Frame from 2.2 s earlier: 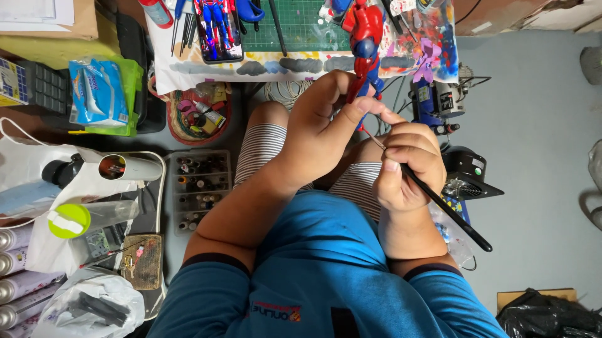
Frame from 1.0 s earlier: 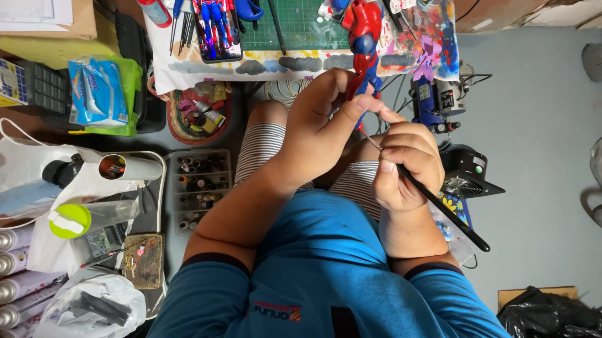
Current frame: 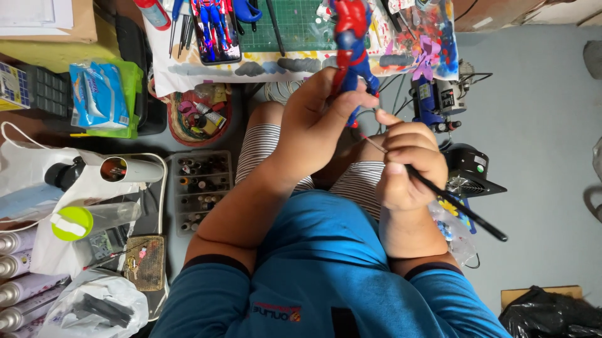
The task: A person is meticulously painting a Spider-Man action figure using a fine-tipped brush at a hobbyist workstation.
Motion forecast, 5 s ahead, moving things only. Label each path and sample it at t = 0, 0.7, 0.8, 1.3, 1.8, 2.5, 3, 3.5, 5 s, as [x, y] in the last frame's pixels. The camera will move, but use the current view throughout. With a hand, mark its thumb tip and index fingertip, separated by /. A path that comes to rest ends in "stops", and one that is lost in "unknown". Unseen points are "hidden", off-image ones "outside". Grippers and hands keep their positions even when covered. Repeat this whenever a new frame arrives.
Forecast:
red and blue Spider-Man action figure: [355, 58] [254, 21] [255, 16] [313, 28] [362, 54] [358, 52] [357, 50] [356, 50] [354, 42]
black fine-tipped paintbrush: [435, 189] [391, 16] [387, 15] [451, 163] [457, 201] [449, 193] [445, 189] [447, 187] [447, 175]
left hand: [358, 94]/[371, 104] [263, 46]/[281, 54] [267, 43]/[281, 51] [313, 57]/[339, 65] [358, 82]/[370, 96] [354, 85]/[369, 88] [352, 84]/[368, 86] [350, 84]/[367, 84] [348, 74]/[367, 80]
right hand: [395, 162]/[392, 157] [369, 16]/[366, 20] [366, 18]/[364, 19] [403, 153]/[409, 143] [408, 175]/[410, 172] [401, 165]/[402, 163] [399, 160]/[401, 160] [400, 160]/[402, 158] [401, 148]/[404, 147]

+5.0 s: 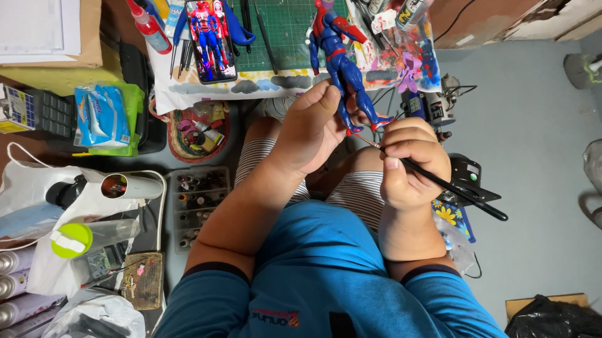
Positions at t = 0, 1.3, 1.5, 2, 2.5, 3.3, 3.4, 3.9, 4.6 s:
red and blue Spider-Man action figure: [339, 59] [338, 61] [338, 60] [338, 59] [338, 59] [338, 59] [337, 58] [337, 61] [257, 40]
black fine-tipped paintbrush: [429, 176] [430, 176] [432, 176] [429, 177] [435, 174] [430, 173] [428, 175] [449, 173] [380, 37]
left hand: [334, 88]/[353, 92] [335, 90]/[353, 95] [335, 91]/[353, 96] [335, 91]/[353, 95] [335, 89]/[353, 94] [333, 89]/[350, 94] [333, 88]/[350, 94] [335, 82]/[352, 93] [259, 62]/[271, 70]
right hand: [385, 152]/[389, 152] [385, 152]/[387, 153] [389, 154]/[391, 155] [386, 152]/[387, 154] [391, 153]/[392, 153] [387, 151]/[388, 152] [386, 150]/[388, 151] [415, 164]/[408, 156] [362, 38]/[360, 36]

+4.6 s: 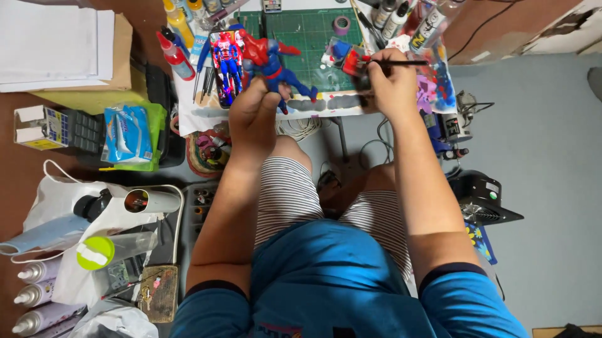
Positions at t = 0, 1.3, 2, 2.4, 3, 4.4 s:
red and blue Spider-Man action figure: [274, 72] [326, 87] [342, 95] stops
black fine-tipped paintbrush: [393, 62] [452, 198] [447, 197] [449, 194] [439, 195] [437, 195]
left hand: [275, 92]/[287, 99] [329, 113]/[352, 110] [340, 121]/[350, 131] [338, 121]/[349, 127] [339, 122]/[352, 123] [339, 121]/[351, 121]
right hand: [375, 63]/[373, 61] [412, 186]/[415, 181] [399, 180]/[405, 179] [399, 179]/[404, 177] [392, 173]/[397, 175] [387, 172]/[392, 173]

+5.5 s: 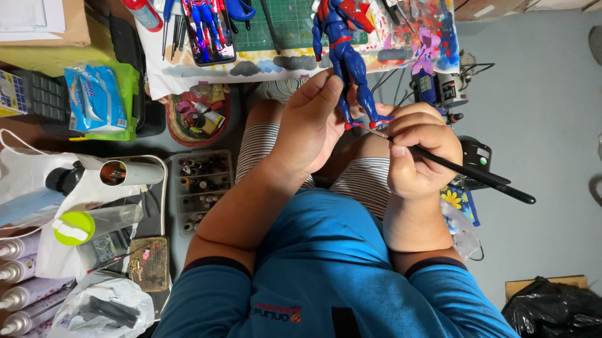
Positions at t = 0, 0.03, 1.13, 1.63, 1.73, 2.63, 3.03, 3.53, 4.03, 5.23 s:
red and blue Spider-Man action figure: [342, 49] [342, 49] [340, 55] [341, 54] [341, 54] [341, 54] [321, 45] [262, 29] [264, 30] [331, 72]
black fine-tipped paintbrush: [446, 163] [446, 163] [454, 174] [448, 176] [447, 176] [450, 175] [482, 131] [393, 4] [458, 49] [439, 193]
left hand: [334, 82]/[348, 85] [334, 81]/[348, 85] [336, 82]/[358, 82] [336, 83]/[361, 80] [336, 83]/[360, 81] [335, 83]/[358, 80] [318, 73]/[335, 79] [265, 51]/[277, 60] [266, 51]/[280, 51] [336, 116]/[337, 103]
right hand: [392, 141]/[396, 142] [392, 141]/[397, 142] [395, 149]/[402, 150] [388, 147]/[393, 149] [387, 147]/[393, 148] [392, 145]/[396, 147] [447, 113]/[442, 115] [369, 9]/[365, 9] [413, 32]/[412, 39] [397, 160]/[399, 157]

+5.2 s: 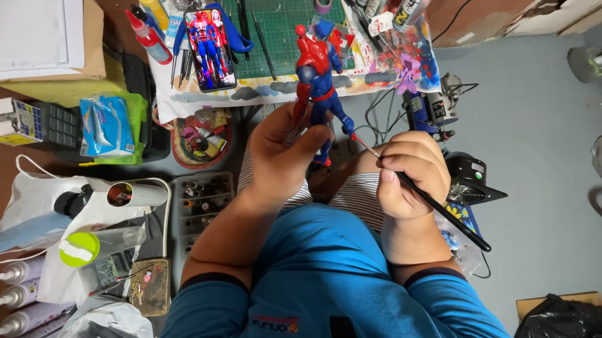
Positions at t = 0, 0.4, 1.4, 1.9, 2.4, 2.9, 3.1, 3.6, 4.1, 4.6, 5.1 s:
red and blue Spider-Man action figure: [319, 91] [318, 91] [309, 89] [310, 89] [310, 89] [274, 66] [272, 62] [270, 60] [298, 85] stops
black fine-tipped paintbrush: [422, 194] [421, 194] [437, 206] [421, 199] [427, 200] [396, 54] [372, 38] [383, 37] [428, 195] [420, 195] [421, 193]
left hand: [325, 128]/[326, 118] [323, 129]/[324, 119] [310, 120]/[312, 129] [309, 120]/[320, 120] [309, 120]/[313, 125] [280, 99]/[283, 94] [278, 93]/[278, 87] [275, 88]/[285, 83] [297, 110]/[313, 109] stops
right hand: [382, 167]/[384, 164] [380, 168]/[382, 163] [402, 177]/[401, 173] [385, 169]/[385, 165] [390, 171]/[391, 167] [373, 50]/[372, 47] [353, 41]/[351, 40] [364, 39]/[361, 35] [393, 180]/[394, 174] [388, 177]/[388, 173] [388, 176]/[389, 169]

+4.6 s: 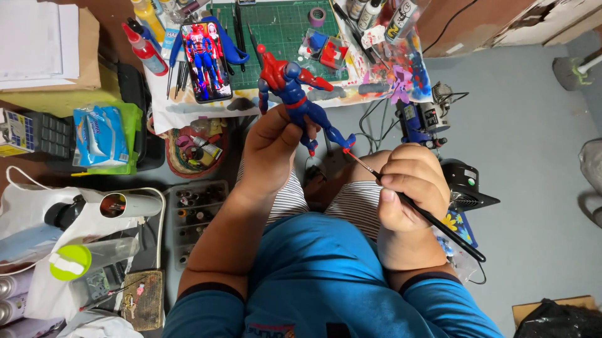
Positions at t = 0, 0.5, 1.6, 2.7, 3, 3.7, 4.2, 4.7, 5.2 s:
red and blue Spider-Man action figure: [295, 100] [293, 99] [293, 100] [292, 99] [302, 94] [303, 102] [302, 101] [302, 102] [267, 70]
black fine-tipped paintbrush: [416, 207] [417, 204] [415, 203] [428, 206] [432, 201] [393, 188] [388, 185] [390, 185] [374, 63]
left hand: [296, 125]/[310, 125] [297, 124]/[307, 125] [295, 125]/[307, 123] [295, 123]/[306, 121] [309, 128]/[309, 121] [317, 127]/[303, 136] [316, 125]/[302, 132] [319, 123]/[306, 130] [284, 83]/[281, 91]
right hand: [384, 189]/[384, 184] [385, 187]/[385, 180] [383, 184]/[381, 178] [393, 192]/[393, 185] [400, 182]/[402, 176] [363, 169]/[363, 163] [354, 168]/[356, 162] [359, 167]/[360, 162] [357, 60]/[355, 59]

